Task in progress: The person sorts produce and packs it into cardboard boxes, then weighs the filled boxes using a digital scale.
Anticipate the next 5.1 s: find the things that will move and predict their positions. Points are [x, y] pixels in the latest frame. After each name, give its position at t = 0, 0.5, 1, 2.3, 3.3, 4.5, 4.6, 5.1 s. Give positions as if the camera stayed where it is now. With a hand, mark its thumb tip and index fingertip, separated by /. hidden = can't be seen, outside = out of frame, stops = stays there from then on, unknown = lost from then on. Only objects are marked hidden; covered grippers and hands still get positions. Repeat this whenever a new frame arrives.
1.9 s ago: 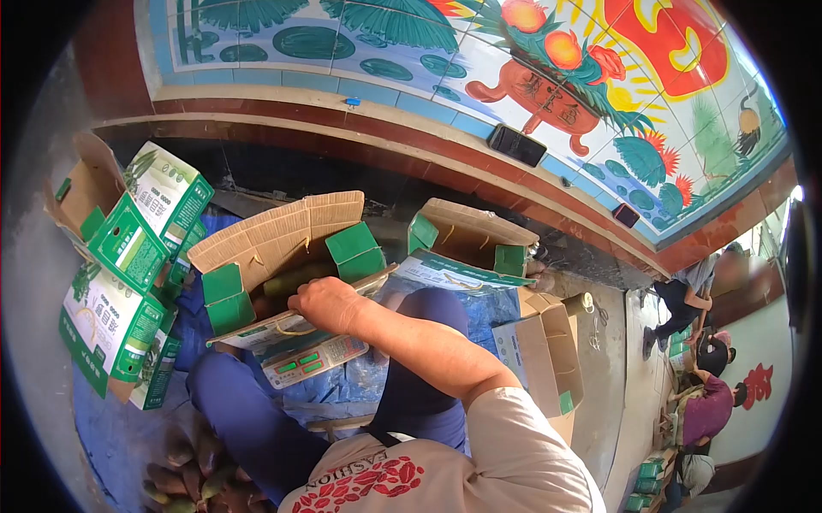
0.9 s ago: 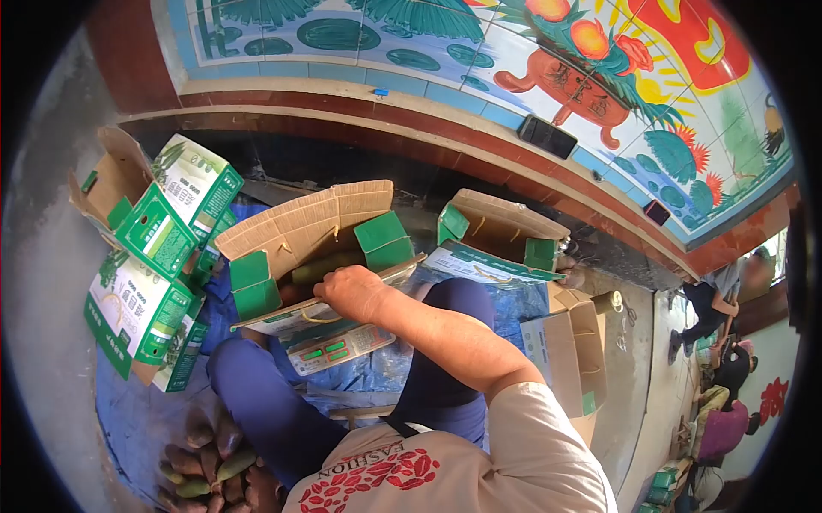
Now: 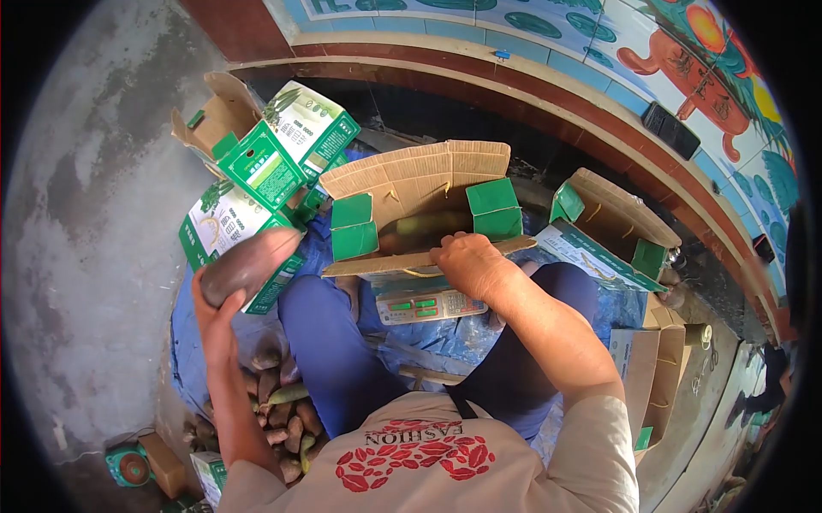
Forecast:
large purple radish: [250, 265] [399, 217] [403, 242] hidden hidden hidden hidden hidden
brownish purple radish: hidden hidden hidden [324, 441] [328, 443] [236, 274] [276, 244] hidden
open green and white cardboard box: [424, 224] [428, 221] [423, 224] [388, 248] [395, 243] [389, 245] [406, 244] [403, 243]
left hand: [240, 294]/[209, 263] [394, 239]/[401, 192] [363, 215]/[353, 184] [325, 441]/[318, 437] [324, 450]/[308, 453] [251, 292]/[222, 278] [286, 261]/[261, 246] [284, 286]/[239, 267]
right hand: [450, 267]/[444, 260] [447, 267]/[446, 262] [447, 259]/[441, 251] [418, 240]/[413, 228] [428, 234]/[423, 220] [425, 249]/[415, 233] [429, 247]/[420, 231] [430, 238]/[424, 223]

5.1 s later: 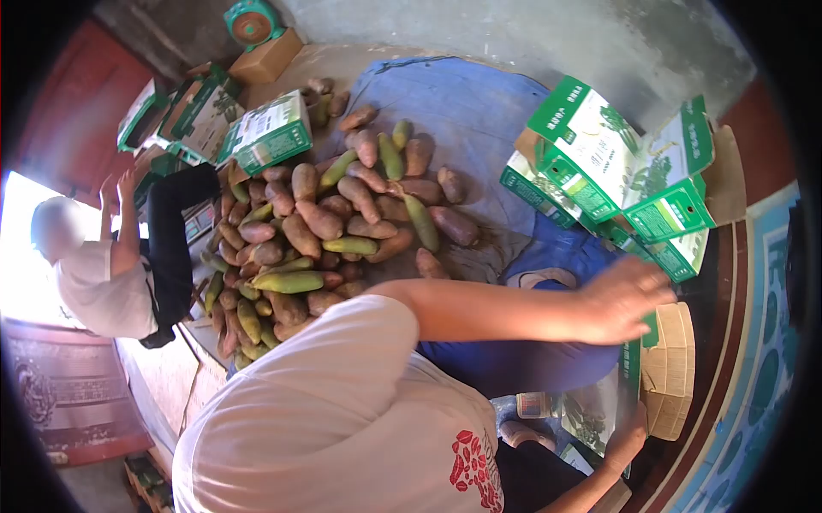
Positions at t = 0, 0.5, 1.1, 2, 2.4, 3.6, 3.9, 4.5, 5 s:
left hand: [642, 331]/[671, 293] [355, 243]/[338, 214] [341, 242]/[329, 215] [384, 264]/[380, 249] [417, 254]/[411, 269] [461, 224]/[470, 251] [450, 241]/[439, 258] [432, 232]/[423, 256] [458, 179]/[481, 208]

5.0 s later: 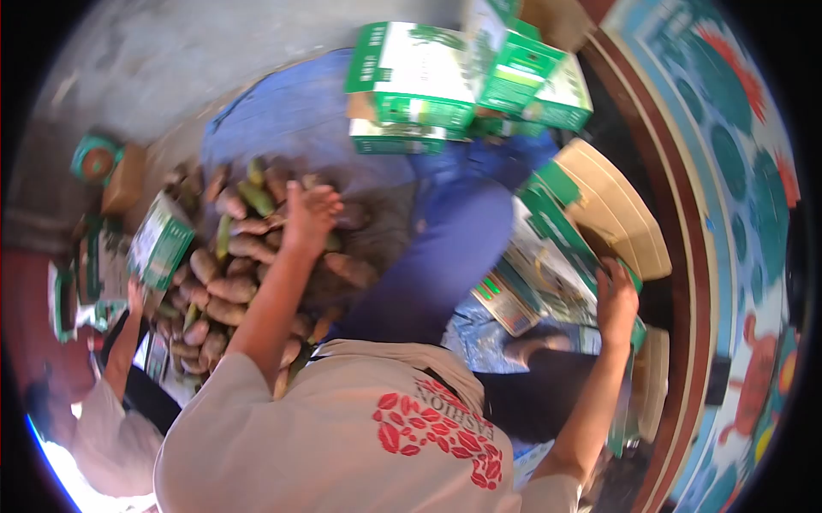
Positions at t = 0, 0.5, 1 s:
left hand: [290, 182]/[327, 191] [276, 153]/[287, 140] [292, 169]/[284, 152]
right hand: [603, 272]/[609, 261] [625, 280]/[628, 276] [619, 271]/[621, 267]

